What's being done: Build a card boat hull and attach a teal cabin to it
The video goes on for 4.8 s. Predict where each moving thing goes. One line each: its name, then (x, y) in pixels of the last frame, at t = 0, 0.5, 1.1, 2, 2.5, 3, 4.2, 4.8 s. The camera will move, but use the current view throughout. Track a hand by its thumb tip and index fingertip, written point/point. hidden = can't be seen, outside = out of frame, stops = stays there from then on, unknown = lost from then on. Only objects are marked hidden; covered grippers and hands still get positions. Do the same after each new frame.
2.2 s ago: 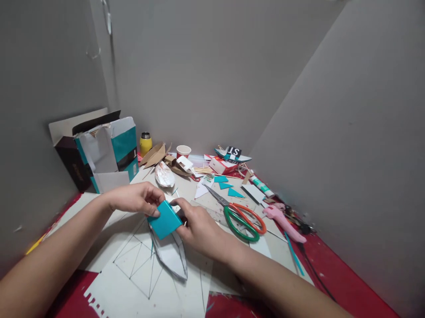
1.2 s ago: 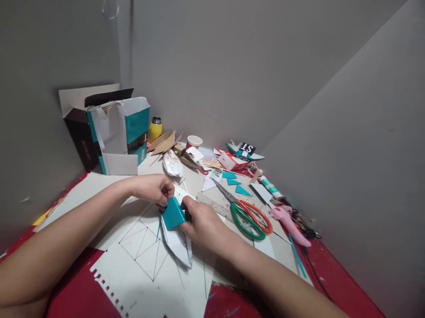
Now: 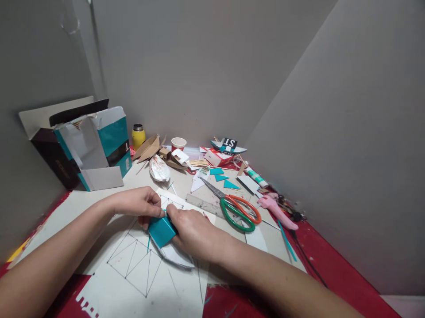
folded teal card cabin: (162, 231) (165, 234) (170, 235) (185, 236) (181, 236) (184, 237) (178, 251) (178, 250)
white and teal card boat hull: (170, 248) (170, 248) (179, 257) (168, 230) (174, 242) (176, 247) (182, 265) (183, 268)
left hand: (169, 216)/(156, 217) (170, 219)/(158, 225) (157, 248)/(173, 227) (156, 239)/(170, 246) (161, 244)/(167, 252) (160, 255)/(174, 252) (161, 249)/(165, 258) (160, 249)/(168, 239)
right hand: (170, 230)/(169, 222) (174, 238)/(178, 231) (180, 240)/(184, 239) (197, 231)/(192, 234) (186, 233)/(189, 230) (190, 232)/(182, 224) (187, 248)/(189, 251) (190, 249)/(190, 249)

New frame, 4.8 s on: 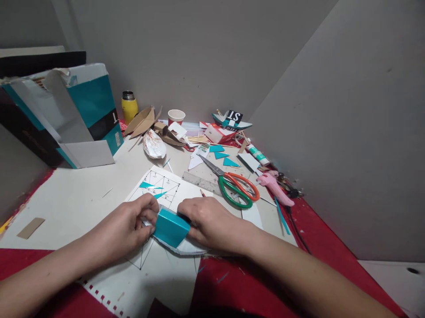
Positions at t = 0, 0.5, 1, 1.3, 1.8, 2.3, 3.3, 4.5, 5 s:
white and teal card boat hull: (176, 243) (174, 241) (172, 241) (171, 241) (170, 242) (171, 243) (172, 243) (171, 256) (174, 253)
left hand: (151, 227)/(160, 218) (150, 237)/(167, 192) (152, 237)/(173, 204) (152, 236)/(173, 205) (150, 236)/(175, 212) (151, 239)/(169, 232) (154, 238)/(170, 227) (160, 233)/(165, 197) (156, 238)/(162, 194)
right hand: (184, 226)/(183, 226) (182, 227)/(182, 226) (182, 227)/(181, 224) (181, 227)/(181, 224) (182, 227)/(181, 226) (183, 228)/(181, 226) (183, 229)/(180, 228) (181, 219)/(186, 220) (186, 210)/(186, 212)

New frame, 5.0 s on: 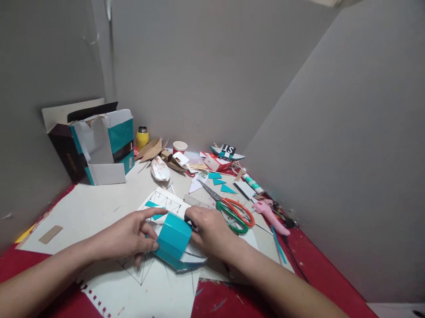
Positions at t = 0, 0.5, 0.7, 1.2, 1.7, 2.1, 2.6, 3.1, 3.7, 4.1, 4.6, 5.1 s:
folded teal card cabin: (174, 237) (179, 226) (179, 226) (171, 229) (176, 209) (189, 205) (209, 207) (207, 212) (201, 211) (196, 212) (197, 207) (192, 204)
left hand: (161, 247)/(167, 211) (159, 256)/(170, 220) (165, 252)/(177, 228) (169, 238)/(171, 243) (169, 231)/(175, 234) (175, 220)/(173, 200) (189, 221)/(198, 216) (190, 226)/(187, 207) (194, 218)/(195, 203) (195, 216)/(187, 230) (194, 208)/(193, 186) (181, 200)/(185, 189)
right hand: (187, 228)/(188, 229) (198, 215)/(196, 219) (199, 215)/(197, 218) (188, 221)/(181, 212) (185, 225)/(191, 185) (195, 225)/(210, 195) (222, 231)/(230, 192) (225, 227)/(220, 213) (210, 218)/(202, 213) (207, 215)/(197, 212) (207, 199)/(196, 206) (203, 209)/(206, 191)

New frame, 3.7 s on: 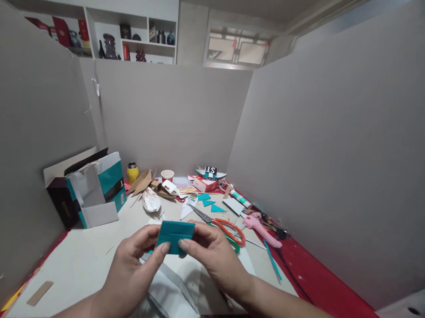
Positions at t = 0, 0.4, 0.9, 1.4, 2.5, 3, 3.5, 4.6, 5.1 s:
folded teal card cabin: (175, 238) (173, 239) (175, 235) (170, 233) (165, 233) (162, 218) (163, 250) (162, 281) (162, 282)
left hand: (170, 245)/(173, 232) (172, 243)/(169, 258) (170, 237)/(171, 216) (160, 230)/(164, 220) (159, 224)/(157, 227) (159, 223)/(159, 215) (163, 243)/(168, 215) (161, 268)/(171, 249) (163, 268)/(170, 253)
right hand: (180, 243)/(176, 240) (179, 240)/(174, 239) (181, 226)/(175, 234) (181, 236)/(181, 218) (185, 227)/(182, 216) (183, 240)/(188, 205) (182, 247)/(181, 244) (173, 282)/(179, 287) (173, 284)/(178, 286)

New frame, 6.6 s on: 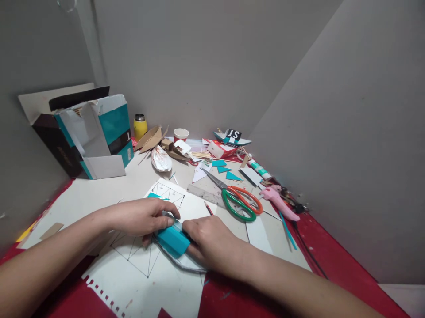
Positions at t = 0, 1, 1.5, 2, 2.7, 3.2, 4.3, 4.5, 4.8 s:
folded teal card cabin: (173, 240) (175, 239) (180, 237) (176, 236) (184, 238) (182, 246) (177, 239) stops
white and teal card boat hull: (180, 256) (182, 252) (180, 251) (178, 250) (178, 251) stops
left hand: (179, 222)/(179, 228) (168, 241)/(184, 216) unknown
right hand: (185, 240)/(187, 241) (186, 243)/(185, 239) (206, 241)/(205, 238) (193, 234)/(194, 231) (191, 229)/(199, 237) (190, 232)/(195, 238) (187, 241)/(202, 253) (182, 244)/(192, 250) (177, 248)/(190, 256)

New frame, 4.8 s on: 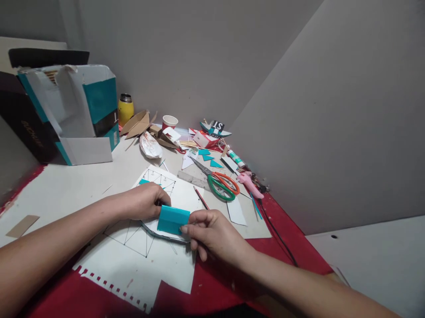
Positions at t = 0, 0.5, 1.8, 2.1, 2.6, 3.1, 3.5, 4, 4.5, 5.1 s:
folded teal card cabin: (173, 221) (174, 227) (173, 222) (172, 202) (157, 154) (163, 158) (162, 158) (160, 160) stops
white and teal card boat hull: (171, 231) (172, 234) (171, 227) (175, 206) (169, 142) (164, 174) (160, 174) stops
left hand: (165, 213)/(165, 220) (163, 213)/(165, 220) (160, 210)/(163, 216) (160, 193)/(163, 200) (131, 143)/(146, 138) (135, 162)/(147, 158) (143, 163)/(148, 171) (142, 161)/(150, 164) (142, 159)/(151, 160) (140, 158)/(152, 157)
right hand: (178, 228)/(188, 234) (184, 239)/(187, 246) (179, 235)/(184, 245) (198, 213)/(189, 211) (237, 157)/(232, 147) (174, 153)/(168, 127) (172, 152)/(169, 126) (168, 159)/(165, 133) (166, 161)/(163, 135) (166, 162)/(161, 137)

